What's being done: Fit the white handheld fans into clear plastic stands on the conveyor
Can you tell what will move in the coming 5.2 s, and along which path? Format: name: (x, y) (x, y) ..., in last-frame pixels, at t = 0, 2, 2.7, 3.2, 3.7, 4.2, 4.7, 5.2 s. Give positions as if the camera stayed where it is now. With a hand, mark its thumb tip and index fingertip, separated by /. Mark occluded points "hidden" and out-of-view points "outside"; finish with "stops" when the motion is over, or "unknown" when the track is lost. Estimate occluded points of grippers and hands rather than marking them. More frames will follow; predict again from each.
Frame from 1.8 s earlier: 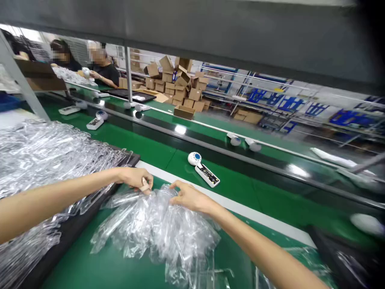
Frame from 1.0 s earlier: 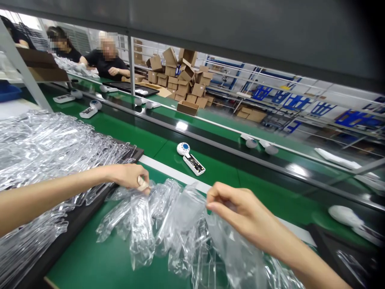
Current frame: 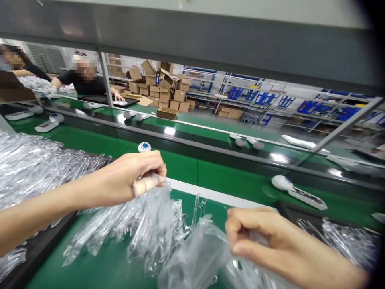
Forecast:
white handheld fan: (144, 149) (144, 149) (148, 133) (150, 122) (220, 159) (211, 149) (204, 143) (151, 141)
clear plastic stand: (199, 210) hidden hidden (203, 164) (217, 173) (220, 165) (216, 156) (151, 148)
right hand: (227, 234)/(238, 247) (165, 189)/(159, 196) unknown

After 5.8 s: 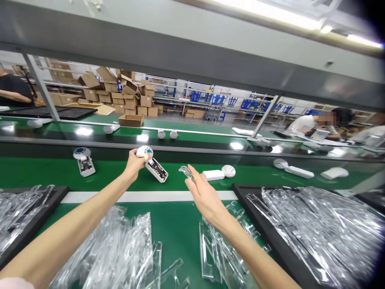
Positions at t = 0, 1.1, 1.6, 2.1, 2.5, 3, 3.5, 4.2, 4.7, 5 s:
white handheld fan: (152, 164) (167, 164) (198, 168) (116, 163) (90, 162) stops
white handheld fan: (219, 173) (219, 173) (219, 173) (219, 173) (188, 171) (250, 161) (222, 160) (192, 161) (172, 162) (168, 165)
clear plastic stand: (187, 173) (184, 177) (221, 179) (154, 168) (132, 165) (132, 165) (132, 165) (132, 165) (132, 165) hidden
clear plastic stand: hidden hidden hidden (233, 270) (235, 249) (213, 169) (200, 171) (200, 175) (167, 169) (164, 169)
clear plastic stand: hidden hidden hidden hidden hidden hidden hidden hidden (222, 262) (216, 241)
left hand: (153, 154)/(143, 150) (178, 161)/(175, 159) (203, 161)/(193, 154) unknown
right hand: (188, 179)/(186, 167) (177, 183)/(175, 158) (209, 150)/(198, 167) (222, 242)/(231, 242) (237, 253)/(233, 229) (203, 177)/(208, 159) (182, 177)/(194, 157) (205, 166)/(195, 176) (202, 213)/(208, 208) (216, 226)/(213, 230)

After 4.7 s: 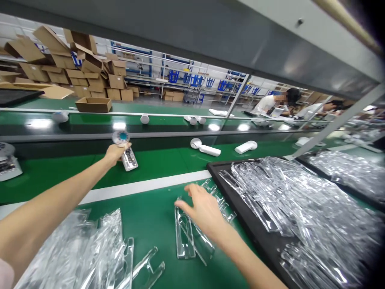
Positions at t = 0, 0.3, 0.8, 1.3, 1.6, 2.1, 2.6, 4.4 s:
white handheld fan: (205, 147) (205, 147) (205, 147) (194, 148) (197, 144) (158, 155) (127, 165) hidden
clear plastic stand: (196, 237) (190, 219) (184, 215) (186, 197) (184, 200) (173, 195) (152, 170) hidden
clear plastic stand: hidden hidden hidden hidden hidden (164, 226) (164, 226) (155, 219)
left hand: (136, 141)/(129, 147) (131, 137)/(120, 136) (186, 141)/(179, 145) (183, 140)/(178, 143) (185, 138)/(178, 129) (151, 129)/(150, 125) (148, 140)/(146, 122) unknown
right hand: (177, 196)/(183, 190) (190, 206)/(188, 210) (196, 215)/(185, 211) (193, 204)/(190, 188) (202, 200)/(193, 200) (178, 193)/(175, 175) (150, 163)/(161, 146) (158, 227)/(158, 201)

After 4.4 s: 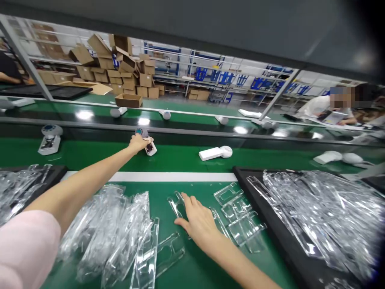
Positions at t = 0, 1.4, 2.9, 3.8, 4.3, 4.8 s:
white handheld fan: (215, 153) (206, 140) (157, 142) (137, 145) stops
clear plastic stand: (179, 209) (207, 151) (159, 148) (139, 151) stops
bunch of clear plastic stands: (156, 255) (156, 255) (156, 255) (177, 242) (182, 246) (199, 247)
right hand: (180, 217)/(181, 194) (201, 151)/(209, 140) outside/(130, 243) (198, 243)/(191, 237) (204, 243)/(197, 242) (207, 250)/(209, 243)

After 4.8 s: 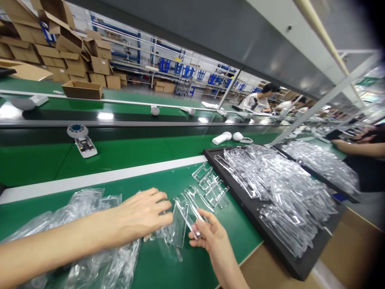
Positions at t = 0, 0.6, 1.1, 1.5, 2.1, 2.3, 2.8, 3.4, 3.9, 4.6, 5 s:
white handheld fan: (222, 138) (222, 138) (222, 138) (222, 138) (222, 138) (222, 138) (222, 138) (222, 138) (182, 140) (187, 129) (181, 124)
bunch of clear plastic stands: (188, 217) (183, 215) (186, 207) (193, 194) (226, 190) (240, 210) (209, 169) (210, 175) (216, 178) stops
clear plastic stand: hidden hidden hidden hidden hidden hidden hidden hidden (214, 168) (215, 154) (177, 142)
left hand: (159, 215)/(167, 221) (179, 198)/(183, 194) (145, 219)/(155, 220) (143, 217)/(157, 219) (202, 180)/(201, 165) (210, 185)/(205, 169) (210, 205)/(203, 182) (205, 196)/(202, 174) (189, 144)/(188, 134) (182, 112)/(180, 113) (175, 113)/(174, 113)
right hand: (195, 216)/(194, 212) (179, 224)/(190, 203) (196, 224)/(195, 193) (197, 205)/(199, 189) (225, 196)/(229, 189) (235, 202)/(233, 205) (208, 172)/(211, 167) (211, 168)/(217, 162) (211, 176)/(217, 166) (212, 158)/(209, 148) (170, 146)/(180, 131)

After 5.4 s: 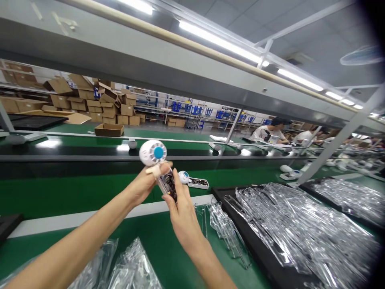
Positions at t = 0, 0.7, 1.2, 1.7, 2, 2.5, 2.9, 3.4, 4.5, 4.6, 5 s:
white handheld fan: (159, 167) (131, 166) outside stops
clear plastic stand: (168, 185) (140, 178) outside stops
clear plastic sleeve: hidden (147, 277) (143, 282) (157, 250) (156, 237) (155, 249) (172, 270) outside (132, 261) (129, 265) (136, 283)
left hand: (167, 160)/(168, 160) (143, 161)/(142, 164) (111, 235)/(114, 227) (112, 238)/(119, 240) (106, 228)/(126, 216) (140, 212)/(154, 199) (139, 276)/(121, 271) (110, 262)/(102, 277) (91, 226)/(93, 228) (96, 225)/(95, 225) (105, 228)/(113, 209)
right hand: (168, 194)/(174, 171) (158, 172)/(150, 180) (144, 236)/(142, 243) (175, 229)/(176, 238) (172, 206)/(173, 202) (154, 212)/(157, 223) (175, 227)/(180, 238) (143, 245)/(136, 229) (105, 241)/(102, 231) (109, 235)/(108, 238) (118, 242)/(121, 253)

